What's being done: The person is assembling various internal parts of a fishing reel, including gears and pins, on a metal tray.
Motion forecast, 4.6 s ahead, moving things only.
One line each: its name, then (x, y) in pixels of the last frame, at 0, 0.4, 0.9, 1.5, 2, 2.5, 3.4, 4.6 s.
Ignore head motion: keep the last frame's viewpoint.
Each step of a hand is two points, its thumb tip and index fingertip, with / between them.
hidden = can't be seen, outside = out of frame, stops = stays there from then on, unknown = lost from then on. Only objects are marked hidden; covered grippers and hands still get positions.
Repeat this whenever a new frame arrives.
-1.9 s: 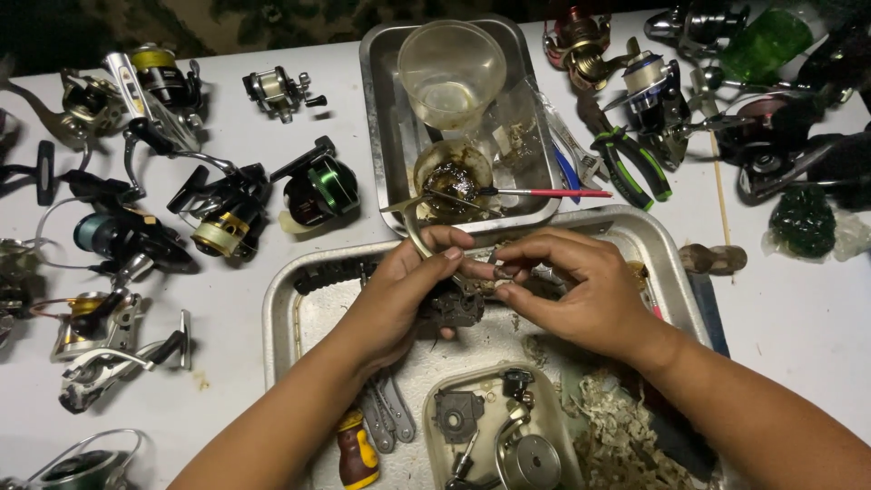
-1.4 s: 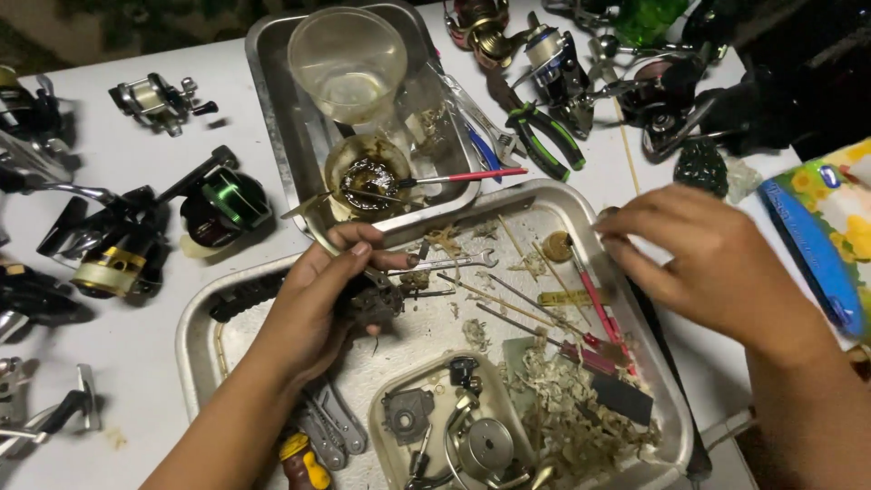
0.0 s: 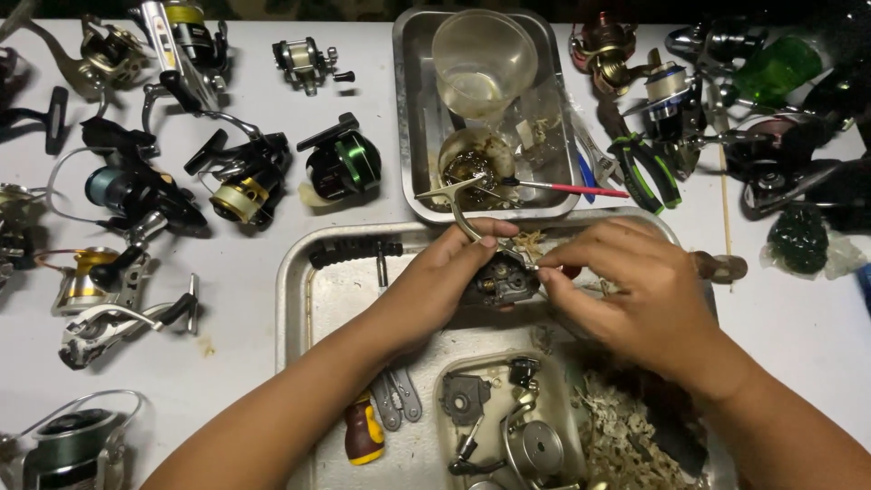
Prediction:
small pink-handled brush: hidden hidden hidden hidden (684, 364) (742, 330) (723, 270) (660, 300)
left hand: (491, 239)/(517, 234) (504, 248)/(521, 249) (529, 287)/(535, 267) (512, 277)/(514, 268) (505, 279)/(504, 269) (509, 282)/(508, 268) (512, 279)/(513, 269) (522, 281)/(521, 270)
right hand: (541, 273)/(545, 267) (541, 266)/(539, 259) (538, 283)/(542, 279) (678, 269)/(677, 246) (673, 323)/(660, 314) (703, 319)/(712, 303) (688, 278)/(692, 266) (600, 299)/(603, 283)

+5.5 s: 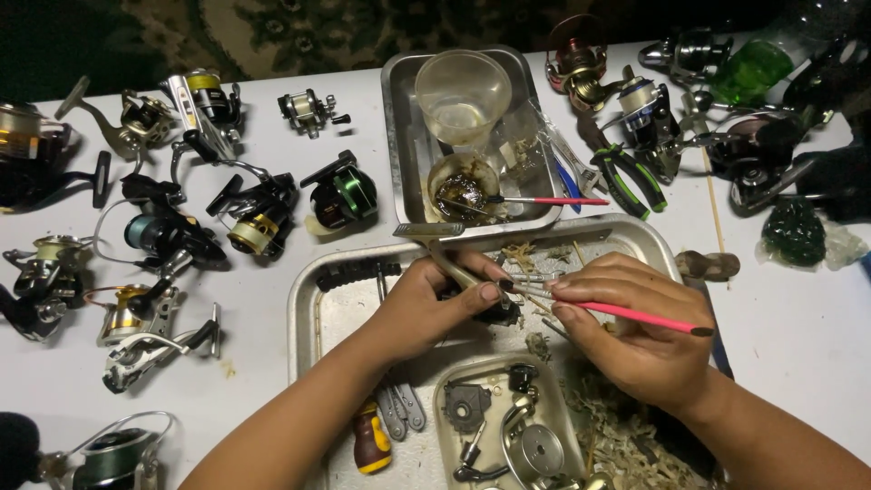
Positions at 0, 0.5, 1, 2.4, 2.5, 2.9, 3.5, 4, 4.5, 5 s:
small pink-handled brush: (610, 308) (611, 314) (612, 317) (611, 332) (613, 336) (609, 341) (618, 335) (615, 339) (711, 297) (711, 332)
left hand: (497, 291)/(503, 281) (500, 292)/(508, 287) (499, 294)/(507, 286) (498, 294)/(507, 286) (498, 292)/(506, 285) (498, 295)/(505, 285) (499, 295)/(508, 284) (501, 295)/(506, 286) (503, 297)/(506, 292) (482, 267)/(486, 265)
right hand: (556, 306)/(559, 293) (556, 311)/(560, 298) (560, 316)/(560, 304) (564, 325)/(561, 314) (564, 325)/(564, 316) (558, 333)/(560, 323) (565, 326)/(565, 317) (566, 330)/(564, 322) (645, 287)/(641, 285) (678, 325)/(676, 317)

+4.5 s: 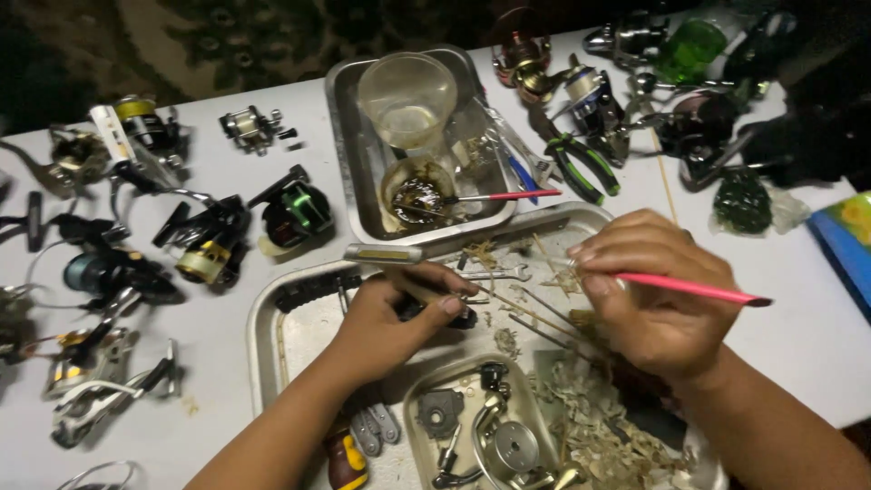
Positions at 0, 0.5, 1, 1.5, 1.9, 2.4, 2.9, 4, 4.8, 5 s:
small pink-handled brush: (653, 280) (669, 310) (639, 253) (679, 229) (566, 275) (501, 284) (504, 283) (552, 310) (528, 306) (538, 305)
left hand: (459, 300)/(464, 294) (437, 272)/(442, 269) (435, 272)/(443, 260) (435, 264)/(442, 259) (444, 265)/(446, 263) (444, 267)/(448, 264) (445, 267)/(448, 266) (442, 264)/(445, 266) (454, 278)/(456, 273) (451, 277)/(456, 269)
right hand: (591, 276)/(588, 275) (638, 306)/(635, 299) (616, 258)/(613, 252) (650, 234)/(706, 280) (517, 288)/(516, 279) (464, 289)/(464, 281) (467, 289)/(470, 283) (513, 316)/(508, 301) (489, 304)/(489, 299) (499, 305)/(496, 302)

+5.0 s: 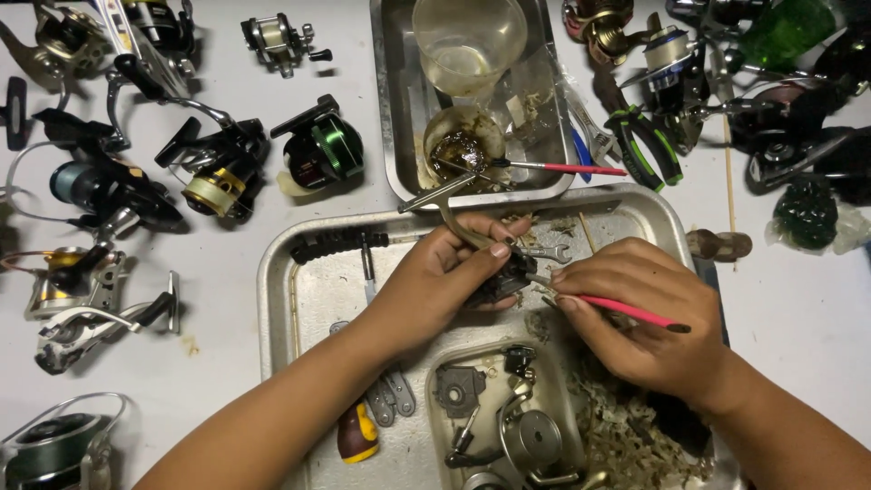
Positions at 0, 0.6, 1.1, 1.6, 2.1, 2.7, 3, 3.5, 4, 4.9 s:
small pink-handled brush: (607, 304) (695, 328) (669, 319) hidden hidden hidden hidden hidden hidden hidden
left hand: (504, 255)/(509, 247) (492, 246)/(497, 244) (493, 245)/(497, 241) (502, 247)/(506, 245) (504, 249)/(516, 240) (498, 241)/(523, 220) stops
right hand: (559, 296)/(555, 291) (685, 320)/(687, 304) (679, 321)/(665, 305) (516, 256)/(533, 241) (520, 246)/(531, 234) (516, 267)/(523, 249) (511, 260)/(523, 254) (507, 264)/(512, 249) (494, 289)/(508, 252) (502, 307)/(515, 268)

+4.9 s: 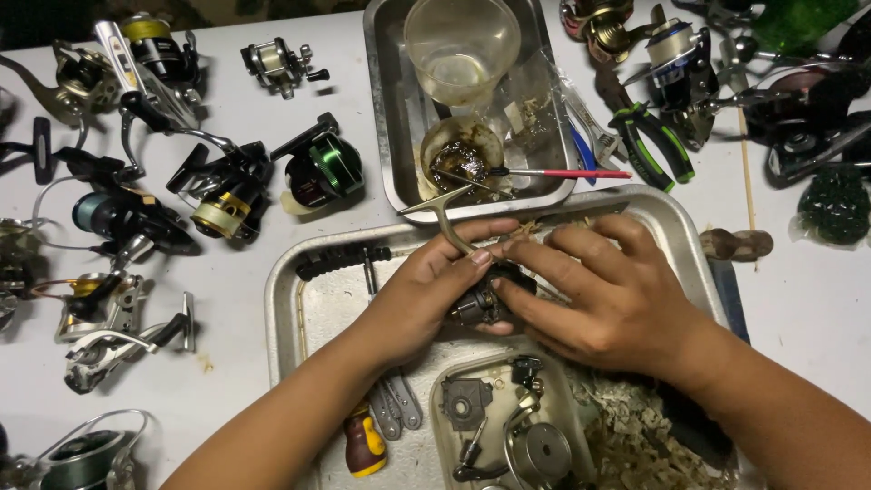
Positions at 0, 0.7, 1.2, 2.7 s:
dark fishing reel body with metal foot: (487, 293) (489, 296) (507, 296) (504, 297)
left hand: (490, 257)/(517, 230) (492, 262)/(519, 226) (512, 283)/(538, 233) (502, 271)/(524, 216)
right hand: (495, 323)/(508, 283) (535, 302)/(515, 283) (517, 287)/(505, 272) (527, 290)/(512, 247)

